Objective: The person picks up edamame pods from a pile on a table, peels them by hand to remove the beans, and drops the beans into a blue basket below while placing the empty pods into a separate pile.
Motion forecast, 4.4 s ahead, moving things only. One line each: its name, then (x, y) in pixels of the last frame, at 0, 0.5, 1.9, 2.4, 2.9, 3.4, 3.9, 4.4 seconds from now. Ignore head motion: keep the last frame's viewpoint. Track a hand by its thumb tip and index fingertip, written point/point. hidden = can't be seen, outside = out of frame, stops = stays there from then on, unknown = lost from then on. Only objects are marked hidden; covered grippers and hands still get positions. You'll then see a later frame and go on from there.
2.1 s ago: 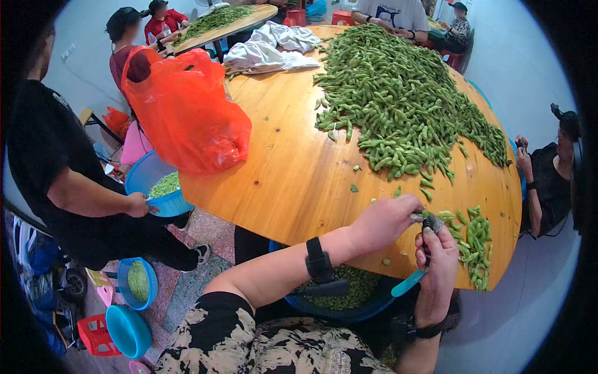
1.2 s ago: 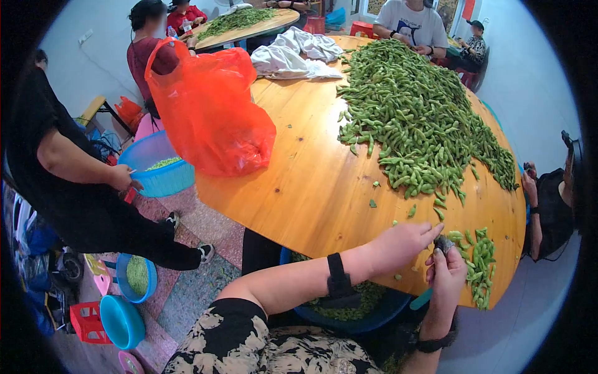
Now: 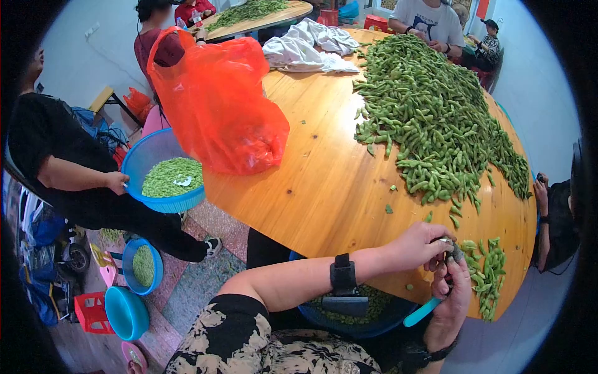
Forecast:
small knife with teal handle: (435, 299) (436, 303) (460, 307) (459, 311) (461, 315) (457, 301) (445, 298) (444, 297)
green edamame pod: hidden hidden hidden hidden hidden (469, 250) (456, 241) (455, 244)
left hand: (449, 245)/(452, 245) (442, 248)/(440, 250) (414, 247)/(417, 243) (385, 313)/(397, 309) (462, 214)/(467, 208) (461, 254)/(469, 242) (457, 240)/(461, 235) (441, 248)/(458, 230)
right hand: (453, 260)/(449, 251) (453, 264)/(451, 255) (478, 274)/(476, 269) (473, 279)/(469, 278) (473, 283)/(468, 284) (471, 265)/(467, 259) (458, 260)/(454, 259) (455, 256)/(451, 251)

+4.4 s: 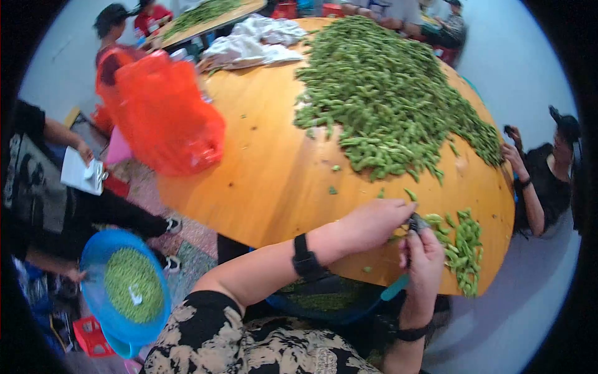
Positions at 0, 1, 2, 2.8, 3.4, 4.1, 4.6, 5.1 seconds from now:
small knife with teal handle: (406, 277) (405, 278) (413, 269) (443, 288) (425, 282) (409, 279) (410, 281) (423, 287)
green edamame pod: hidden hidden hidden hidden (422, 222) (417, 224) (413, 221) (436, 236)
left hand: (395, 225)/(413, 204) (400, 221)/(410, 206) (405, 224)/(414, 212) (393, 210)/(401, 207) (415, 224)/(426, 216) (403, 230)/(422, 213) (404, 222)/(416, 214) (393, 225)/(401, 223)
right hand: (411, 232)/(407, 228) (406, 234)/(402, 230) (415, 227)/(409, 228) (454, 247)/(452, 238) (430, 240)/(423, 237) (414, 235)/(409, 234) (416, 235)/(413, 226) (435, 245)/(433, 234)

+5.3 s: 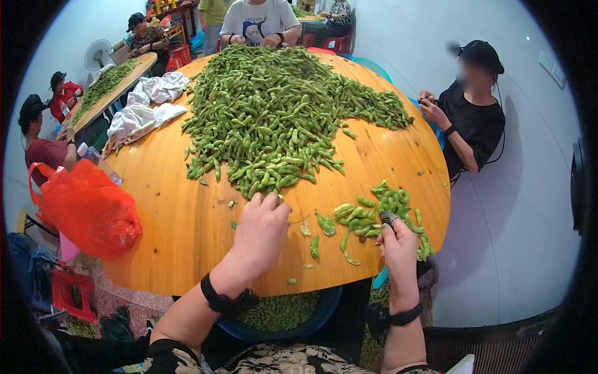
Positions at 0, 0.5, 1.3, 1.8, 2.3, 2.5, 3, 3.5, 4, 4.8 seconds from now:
small knife with teal handle: (385, 266) (372, 276) (340, 280) (337, 280) (345, 271) (345, 273) (339, 272) (346, 274) (344, 276) (337, 272)
left hand: (282, 221)/(286, 214) (300, 185)/(305, 178) (309, 241)/(323, 213) (314, 238)/(325, 218) (313, 229)/(322, 210) (313, 231)/(324, 208) (312, 232)/(321, 211) (311, 225)/(323, 219) (318, 240)/(322, 224) (309, 225)/(310, 219)
right hand: (384, 226)/(380, 219) (361, 235)/(357, 235) (331, 240)/(324, 238) (330, 239)/(326, 236) (333, 232)/(327, 226) (334, 231)/(326, 229) (328, 234)/(322, 233) (337, 233)/(328, 226) (332, 238)/(326, 234) (324, 236)/(319, 233)

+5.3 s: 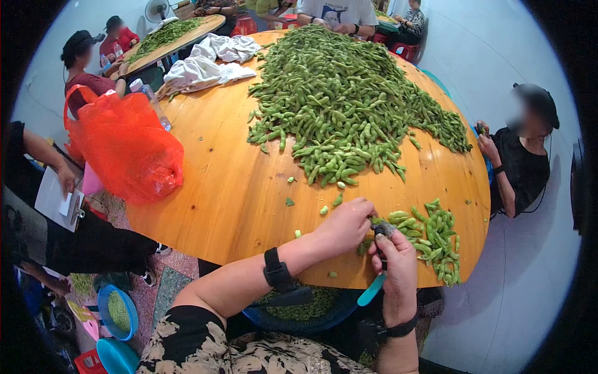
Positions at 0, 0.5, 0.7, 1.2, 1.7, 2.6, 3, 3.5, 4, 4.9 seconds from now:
small knife with teal handle: (381, 275) (381, 277) (381, 277) (403, 280) (423, 281) (416, 289) (415, 288) (399, 284) (380, 285) (378, 277)
green edamame pod: hidden hidden hidden hidden hidden hidden hidden (385, 223) (371, 229) (371, 222)
left hand: (364, 220)/(370, 217) (190, 297)/(192, 295) (198, 350)/(199, 352) (194, 342)/(196, 347) (306, 304)/(328, 296) (330, 314)/(341, 307) (350, 180)/(349, 175) (368, 226)/(381, 214) (361, 236)/(383, 216) (362, 222)/(374, 217)

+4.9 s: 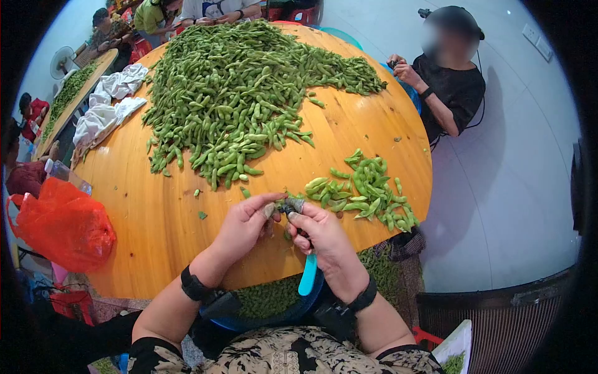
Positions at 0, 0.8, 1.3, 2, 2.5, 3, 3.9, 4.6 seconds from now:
small knife with teal handle: (310, 257) (309, 274) (322, 272) (340, 259) (317, 258) (308, 262) stops
green edamame pod: (280, 205) (278, 215) (299, 218) hidden hidden hidden hidden hidden
green edamame pod: hidden hidden hidden (265, 179) (283, 207) (280, 211) (281, 210) (284, 207)
left hand: (271, 209)/(284, 199) (271, 214)/(281, 216) (256, 240)/(265, 234) (258, 187)/(260, 179) (279, 215)/(287, 196) (275, 216)/(282, 201) (274, 209)/(284, 203) (275, 216)/(285, 192)
right hand: (293, 213)/(287, 212) (290, 229)/(284, 228) (306, 231)/(298, 227) (322, 216)/(315, 217) (296, 217)/(292, 227) (288, 219)/(285, 228) (293, 217)/(287, 217) (292, 220)/(287, 226)

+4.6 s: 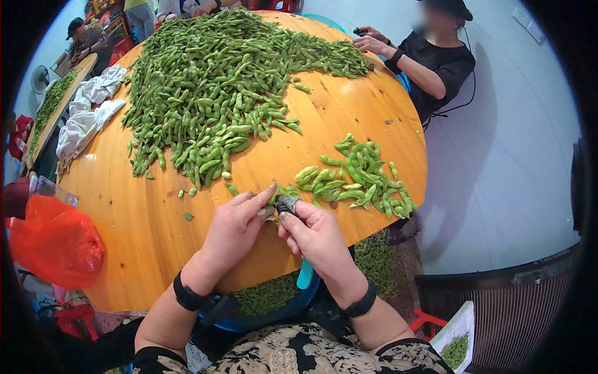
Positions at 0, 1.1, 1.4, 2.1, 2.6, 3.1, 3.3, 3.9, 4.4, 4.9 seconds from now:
small knife with teal handle: (306, 259) (307, 260) (297, 259) (299, 260) (307, 266) (308, 267) (307, 266) (315, 262) (350, 254) (340, 256)
left hand: (265, 213)/(274, 186) (267, 210)/(271, 193) (266, 206)/(270, 198) (258, 197)/(263, 194) (270, 212)/(269, 211) (268, 217)/(272, 209) (261, 219)/(269, 209) (267, 213)/(275, 207) (247, 250)/(251, 230) (263, 279)/(274, 267)
right hand: (283, 215)/(278, 223) (284, 212)/(276, 208) (280, 216)/(272, 212) (286, 213)/(275, 208) (292, 219)/(283, 214) (293, 221)/(282, 215) (289, 224)/(278, 218) (296, 220)/(285, 215) (334, 218)/(328, 211) (325, 207)/(328, 201)

